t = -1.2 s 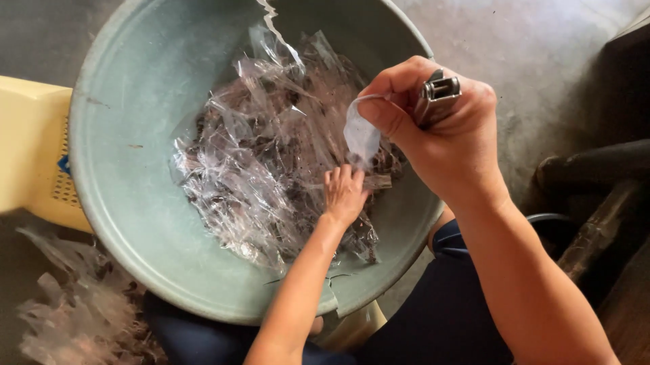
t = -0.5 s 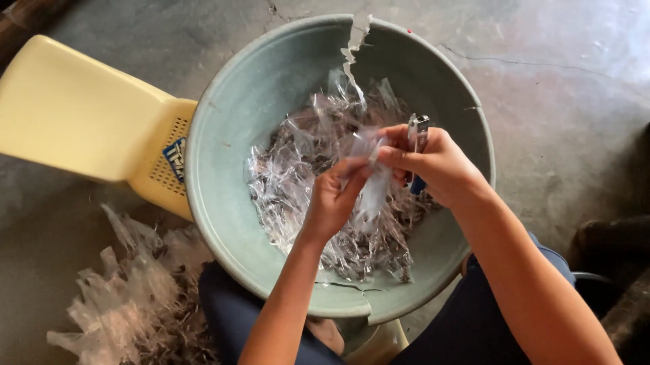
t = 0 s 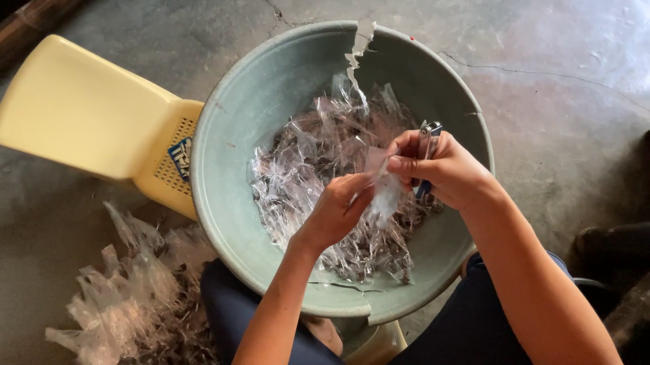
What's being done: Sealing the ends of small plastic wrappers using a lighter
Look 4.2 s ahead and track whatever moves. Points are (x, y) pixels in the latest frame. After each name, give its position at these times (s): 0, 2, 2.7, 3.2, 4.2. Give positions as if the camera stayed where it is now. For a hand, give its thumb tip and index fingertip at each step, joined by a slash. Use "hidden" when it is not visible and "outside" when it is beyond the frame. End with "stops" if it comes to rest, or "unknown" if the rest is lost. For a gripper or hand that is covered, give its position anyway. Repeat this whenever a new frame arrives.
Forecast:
metal stapler with blue tips: (427, 154) (442, 157) (466, 123) (414, 148) (410, 155)
bunch of clear plastic wrappers: hidden hidden hidden (360, 168) (366, 182)
left hand: (377, 192)/(382, 183) (153, 349)/(124, 359) (380, 186)/(372, 187) (361, 167)/(355, 160) (363, 174)/(373, 171)
right hand: (388, 164)/(387, 156) (427, 118)/(429, 139) (431, 120)/(438, 129) (385, 157)/(386, 146) (375, 164)/(379, 158)

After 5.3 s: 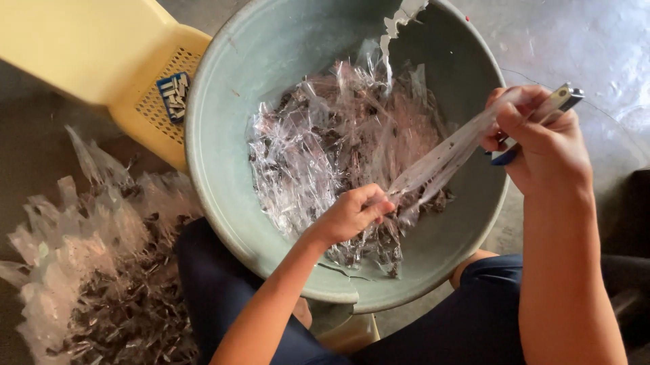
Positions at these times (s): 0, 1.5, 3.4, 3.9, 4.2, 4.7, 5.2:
metal stapler with blue tips: (538, 120) (483, 141) (452, 124) (471, 125) (484, 126) (506, 127) (520, 124)
bunch of clear plastic wrappers: (445, 157) (420, 168) (406, 179) (36, 212) (79, 295) hidden hidden
left hand: (389, 210)/(381, 215) (403, 153)/(414, 146) (410, 195)/(411, 215) (84, 251)/(87, 254) (118, 299)/(92, 308) (329, 154)/(327, 149) (375, 141)/(376, 142)
right hand: (501, 110)/(505, 113) (441, 146)/(437, 114) (432, 100)/(430, 136) unknown

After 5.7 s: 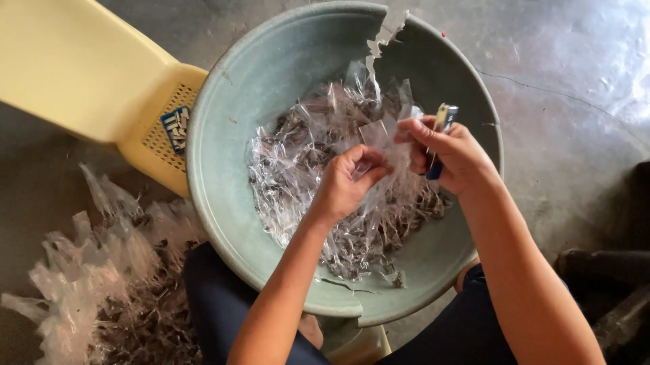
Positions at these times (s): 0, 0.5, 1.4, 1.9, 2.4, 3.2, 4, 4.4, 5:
metal stapler with blue tips: (441, 135) (449, 146) (452, 149) (495, 139) (494, 145) (441, 150) (441, 158) (445, 153) (422, 156)
bunch of clear plastic wrappers: (391, 152) (399, 159) (394, 164) (417, 175) (420, 157) (390, 177) (406, 196) (399, 183) (383, 159)
left hand: (394, 172)/(391, 159) (351, 133)/(355, 123) (377, 150)/(355, 114) (398, 209)/(395, 216) (301, 148)/(287, 148) (390, 163)/(380, 146) (396, 171)/(382, 101) (406, 219)/(397, 141) (392, 165)/(397, 197)
right hand: (409, 124)/(410, 133) (407, 150)/(409, 144) (408, 164)/(408, 144) (438, 148)/(442, 142) (443, 147)/(453, 142) (403, 156)/(405, 145) (397, 178)/(400, 167) (398, 172)/(414, 168) (408, 130)/(391, 127)

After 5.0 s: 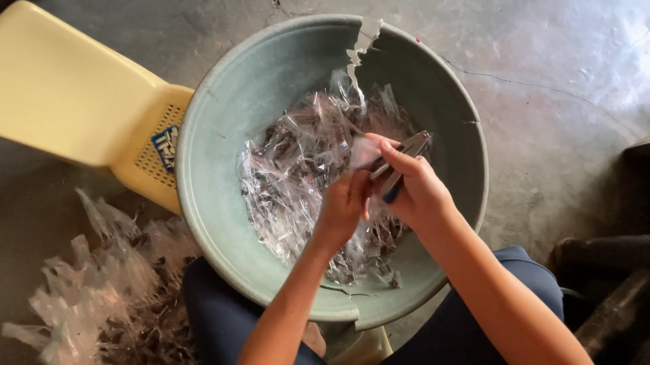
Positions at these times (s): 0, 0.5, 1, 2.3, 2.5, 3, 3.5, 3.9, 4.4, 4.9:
metal stapler with blue tips: (399, 162) (418, 138) (410, 153) (73, 185) (73, 181) (78, 186) (111, 211) (84, 214) (73, 210) (253, 200)
bunch of clear plastic wrappers: (362, 167) (375, 201) (60, 316) hidden hidden hidden hidden hidden hidden hidden
small strip of staples: hidden hidden hidden hidden hidden hidden hidden (157, 136) (149, 131) (256, 171)
left hand: (370, 173)/(378, 204) (372, 227)/(373, 247) (99, 334)/(73, 341) (77, 198)/(94, 190) (82, 194)/(89, 187) (67, 187)/(117, 197) (68, 190)/(125, 199) (44, 202)/(99, 200) (26, 202)/(85, 194) (249, 187)/(261, 190)
right hand: (382, 138)/(368, 136) (399, 116)/(406, 149) (404, 127)/(402, 158) (174, 151)/(174, 147) (179, 149)/(182, 152) (159, 130)/(161, 118) (196, 135)/(204, 127) (159, 138)/(158, 129) (147, 132)/(151, 123) (264, 178)/(263, 166)

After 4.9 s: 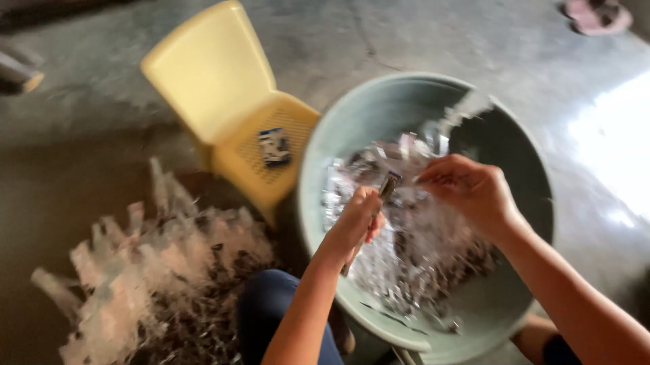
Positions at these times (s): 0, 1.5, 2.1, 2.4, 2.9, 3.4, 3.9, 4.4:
metal stapler with blue tips: (376, 208) (550, 212) (618, 215) (620, 212) (543, 218) (548, 214) (569, 210) (568, 215)
bunch of clear plastic wrappers: hidden hidden hidden (411, 206) (445, 222) (495, 229) (507, 203) (491, 214)
left hand: (380, 196)/(382, 201) (405, 215)/(394, 194) (382, 238)/(368, 239) (430, 189)/(395, 193) (437, 209)/(437, 199) (493, 253)/(482, 259) (355, 244)/(339, 248) (449, 194)/(446, 186)
right hand: (422, 189)/(422, 179) (573, 210)/(539, 203) (598, 199)/(591, 185) (599, 192)/(590, 173) (512, 219)/(510, 204) (514, 206)/(510, 200) (530, 201)/(531, 199) (526, 214)/(527, 206)

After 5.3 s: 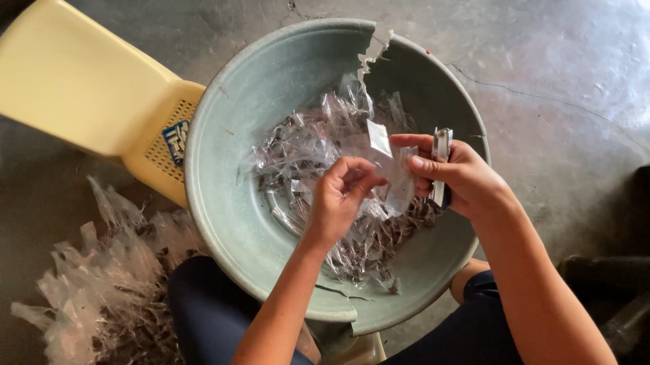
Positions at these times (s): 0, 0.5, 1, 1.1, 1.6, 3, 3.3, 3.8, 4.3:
metal stapler with blue tips: (441, 165) (449, 157) (433, 172) (433, 172) (458, 153) (443, 155) (405, 172) (442, 153) (409, 212)
bunch of clear plastic wrappers: (396, 180) (394, 178) (386, 191) (387, 194) (401, 187) (389, 178) (375, 190) (347, 218) (97, 320)
left hand: (381, 177)/(376, 168) (371, 177)/(372, 170) (377, 171)/(356, 147) (385, 178)/(362, 148) (388, 221)/(382, 224) (389, 186)/(399, 212) (380, 188)/(382, 205) (300, 254)/(308, 244) (130, 322)/(95, 335)
right hand: (414, 159)/(404, 142) (424, 145)/(423, 141) (396, 187)/(395, 150) (395, 186)/(394, 155) (416, 160)/(419, 149) (408, 141)/(417, 126) (400, 146)/(381, 151) (445, 113)/(434, 144) (388, 212)/(398, 214)

